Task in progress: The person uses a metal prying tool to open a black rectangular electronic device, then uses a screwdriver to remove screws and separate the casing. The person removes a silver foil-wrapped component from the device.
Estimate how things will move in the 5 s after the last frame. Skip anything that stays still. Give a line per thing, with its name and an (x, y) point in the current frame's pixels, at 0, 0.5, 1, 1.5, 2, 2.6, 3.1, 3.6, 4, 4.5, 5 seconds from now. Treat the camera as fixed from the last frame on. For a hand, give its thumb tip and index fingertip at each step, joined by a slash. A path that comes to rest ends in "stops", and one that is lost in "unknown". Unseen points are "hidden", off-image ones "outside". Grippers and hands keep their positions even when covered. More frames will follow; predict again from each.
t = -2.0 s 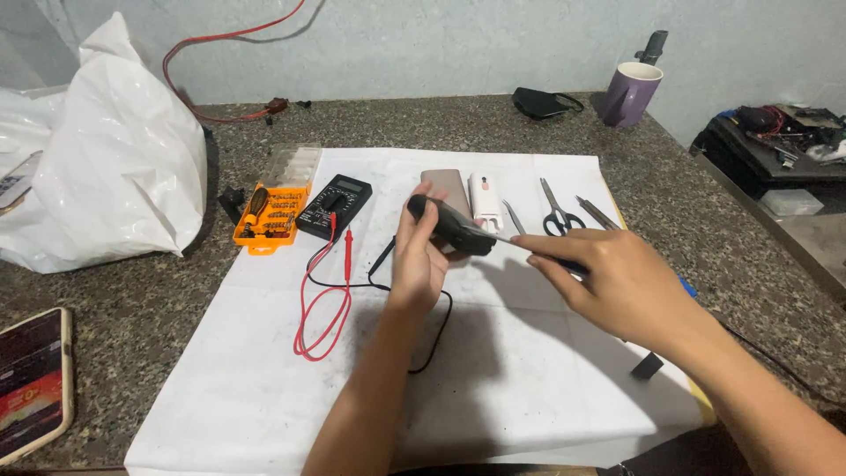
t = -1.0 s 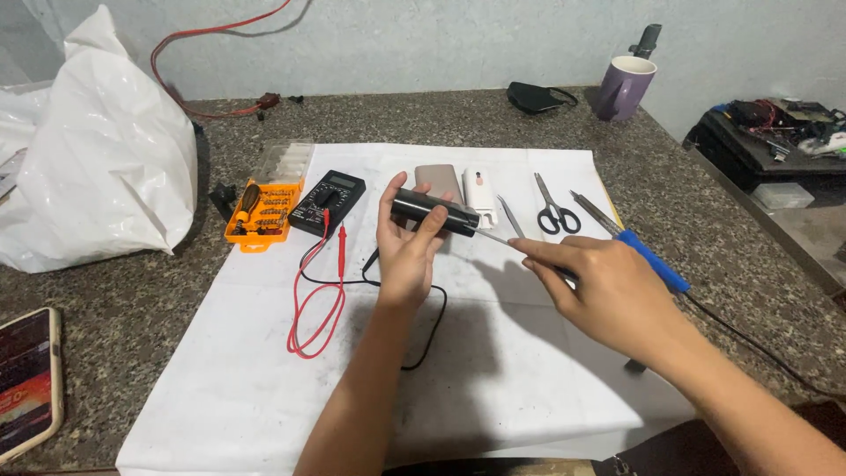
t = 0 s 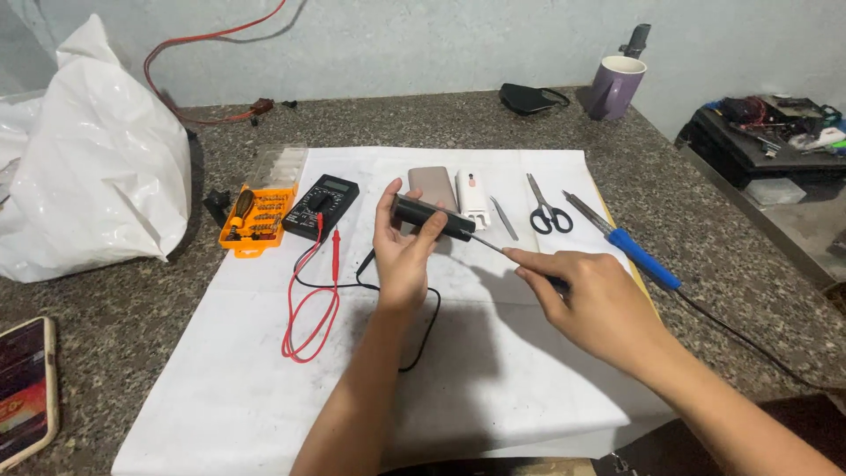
black device casing body: (434, 218) (435, 220) (460, 235) (468, 242) (479, 254) (481, 270) (489, 263) (520, 281) (507, 285) (498, 272) (491, 265)
blue-handled screwdriver: (535, 267) (528, 265) (546, 266) (548, 260) (566, 260) (568, 264) (581, 263) (582, 294) (597, 299) (560, 292) (581, 274)
left hand: (442, 213)/(399, 183) (458, 223)/(399, 184) (484, 262)/(463, 201) (474, 261)/(462, 218) (476, 276)/(474, 235) (473, 283)/(474, 250) (480, 274)/(491, 241) (499, 308)/(499, 277) (506, 309)/(515, 263) (502, 295)/(514, 258) (499, 278)/(503, 255)
right hand: (524, 272)/(510, 257) (528, 272)/(515, 265) (535, 276)/(526, 266) (539, 267)/(522, 261) (560, 269)/(542, 263) (560, 276)/(548, 269) (578, 273)/(560, 260) (576, 301)/(558, 293) (598, 308)/(575, 298) (549, 292)/(538, 288) (578, 279)/(558, 267)

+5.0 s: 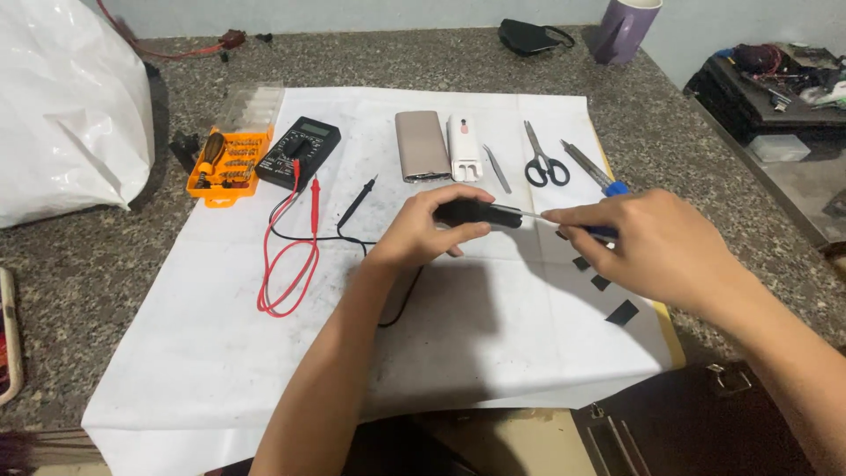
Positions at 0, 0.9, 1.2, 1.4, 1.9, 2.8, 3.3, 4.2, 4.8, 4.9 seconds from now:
black device casing body: (478, 214) (486, 212) (495, 201) (499, 208) (494, 201) (485, 199) (605, 325) (605, 325) (638, 314) (611, 308)
black casing cover: hidden hidden hidden hidden hidden hidden (450, 154) (469, 183) stops
blue-handled screwdriver: (575, 225) (534, 233) (549, 248) (558, 247) (521, 239) (532, 233) (494, 211) (563, 141) (531, 166) (526, 164)
small circuit board: hidden hidden hidden hidden hidden hidden hidden (594, 333) (601, 326) (586, 314)
left hand: (487, 229)/(493, 204) (484, 226)/(487, 192) (479, 221)/(470, 163) (481, 232)/(466, 162) (473, 216)/(439, 154) (457, 201)/(437, 159) (436, 177)/(422, 159) (384, 152)/(390, 144) (563, 348)/(578, 294) (554, 339)/(558, 280)
right hand: (572, 231)/(551, 218) (554, 244)/(537, 236) (539, 254)/(526, 241) (551, 256)/(535, 241) (534, 259)/(516, 237) (544, 262)/(513, 224) (494, 227)/(486, 205) (564, 129)/(557, 116) (534, 183)/(535, 155) (528, 183)/(530, 159)

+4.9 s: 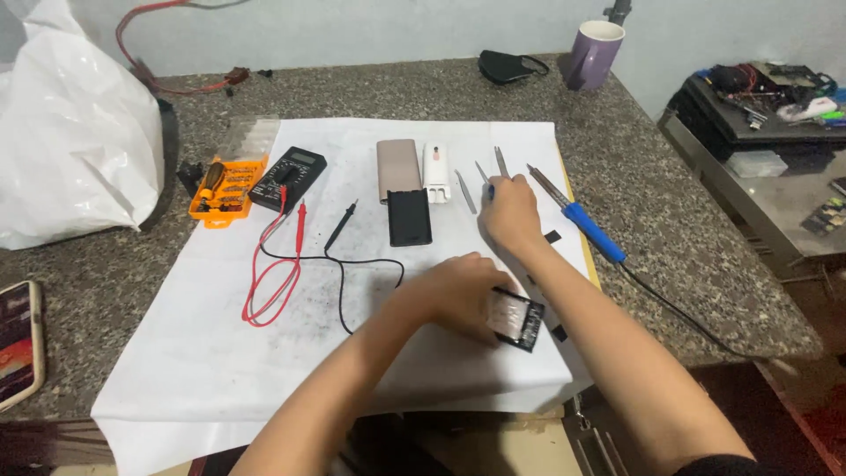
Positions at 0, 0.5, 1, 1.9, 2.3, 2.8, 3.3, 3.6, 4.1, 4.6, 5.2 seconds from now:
black device casing body: (514, 319) (424, 242) (410, 215) (357, 193) (361, 197) (368, 206) (371, 208) (368, 209) (366, 208) (369, 210) (368, 220)
blue-handled screwdriver: (489, 188) (478, 191) (473, 194) (449, 204) (459, 181) (465, 200) (453, 215) (446, 215) (465, 207) (478, 193) (490, 200)
silver foil-wrapped battery: (506, 315) (424, 245) (404, 230) (372, 203) (374, 206) (383, 214) (387, 218) (383, 217) (381, 217) (384, 220) (382, 229)
small circuit board: (531, 325) (448, 230) (415, 209) (358, 172) (369, 174) (385, 182) (387, 185) (380, 185) (380, 183) (387, 185) (391, 197)
left hand: (498, 348)/(508, 294) (444, 254)/(434, 234) (425, 225)/(421, 206) (339, 180)/(369, 181) (346, 181)/(388, 187) (358, 180)/(399, 195) (363, 181)/(406, 196) (357, 186)/(396, 198) (354, 185)/(386, 176) (358, 185)/(387, 173) (368, 194)/(400, 202)
right hand: (491, 205)/(493, 183) (478, 206)/(480, 187) (475, 206)/(476, 184) (451, 189)/(437, 179) (560, 177)/(443, 168) (467, 176)/(445, 199) (425, 206)/(424, 216) (431, 203)/(431, 225) (454, 189)/(445, 216) (484, 166)/(471, 189) (494, 180)/(492, 192)

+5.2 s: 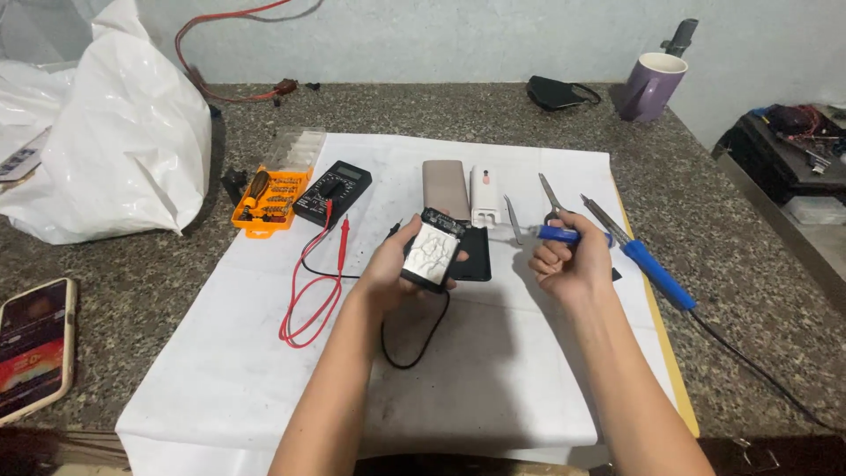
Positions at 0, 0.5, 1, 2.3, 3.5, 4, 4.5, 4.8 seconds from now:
blue-handled screwdriver: (551, 233) (549, 232) (536, 241) (515, 230) (552, 240) (508, 249) (482, 256) (479, 262)
silver foil-wrapped battery: (430, 254) (428, 251) (421, 250) (419, 250) (437, 268) (441, 264) (451, 266) (448, 273)
small circuit board: (444, 222) (439, 221) (431, 220) (431, 218) (517, 238) (520, 247) (524, 256) (525, 262)
left hand: (421, 217)/(452, 227) (416, 214)/(452, 235) (409, 213)/(446, 237) (406, 213)/(440, 236) (434, 225)/(463, 241) (434, 225)/(454, 209) (439, 229)/(453, 209) (432, 224)/(446, 207)
right hand: (558, 212)/(553, 225) (557, 207)/(547, 222) (526, 210)/(518, 239) (547, 200)/(525, 223) (528, 247)/(538, 229) (482, 241)/(480, 232) (447, 275)/(470, 261) (441, 280)/(466, 273)

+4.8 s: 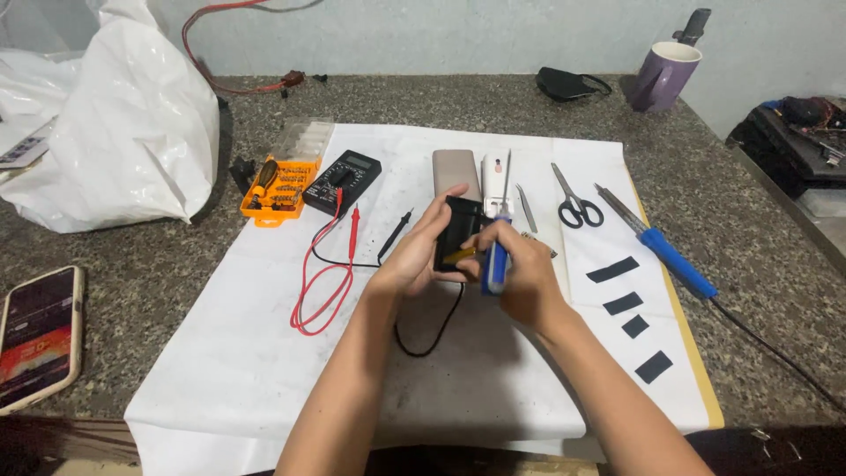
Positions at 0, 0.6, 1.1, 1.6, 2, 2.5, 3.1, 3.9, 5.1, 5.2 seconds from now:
black device casing body: (457, 234) (389, 199) (440, 229) (432, 241) stops
blue-handled screwdriver: (498, 242) (553, 225) (525, 246) (544, 261) (528, 290) (523, 295) (563, 221) (554, 215) stops
silver foil-wrapped battery: (465, 255) (496, 233) (478, 282) (495, 302) (483, 310) (480, 316) (481, 314) (478, 314) (480, 308) (481, 307)
left hand: (448, 207)/(462, 190) (375, 180)/(368, 177) (428, 228)/(412, 208) (413, 332)/(415, 321) (501, 339)/(503, 283) (495, 341)/(484, 302) (506, 341)/(467, 297) (503, 332)/(472, 295) (491, 324)/(474, 310) (495, 323)/(477, 307)
right hand: (458, 263)/(484, 255) (492, 217)/(525, 226) (474, 264)/(498, 258) (487, 284)/(513, 275) (492, 299)/(513, 293) (509, 307)/(513, 296) (561, 242)/(555, 207) (517, 268)/(510, 250) (517, 322)/(505, 274) (517, 319)/(510, 278)

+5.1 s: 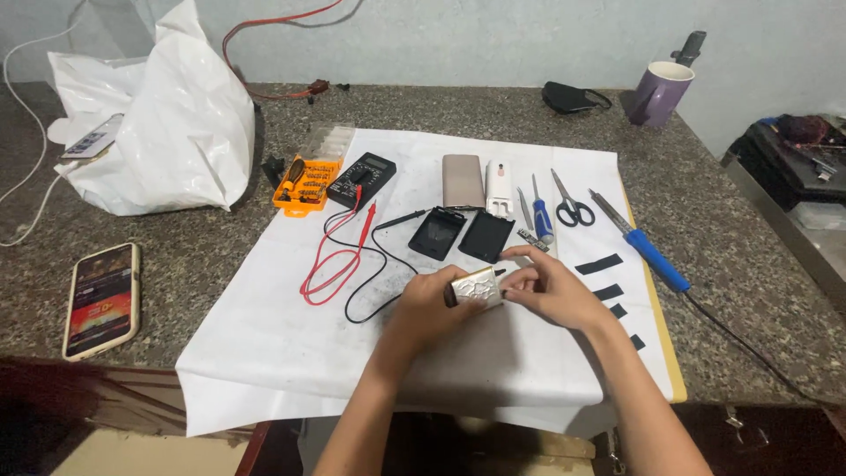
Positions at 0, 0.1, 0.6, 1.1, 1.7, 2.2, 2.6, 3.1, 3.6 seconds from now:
white power bank: (500, 188) (500, 188) (500, 188) (500, 188) (500, 188) (500, 188) (505, 183) (533, 203) (545, 265)
left hand: (485, 300)/(471, 289) (488, 300)/(473, 287) (484, 304)/(469, 284) (483, 301)/(472, 280) (464, 278)/(462, 277) (462, 278)/(463, 279) (461, 276)/(460, 277) (460, 278)/(461, 279) (490, 314)/(466, 268)
right hand: (507, 302)/(499, 261) (508, 300)/(503, 265) (500, 301)/(505, 270) (506, 292)/(526, 280) (502, 279)/(505, 273) (505, 167)/(524, 171) (491, 181)/(514, 175) (518, 196)/(522, 180) (531, 257)/(559, 206)

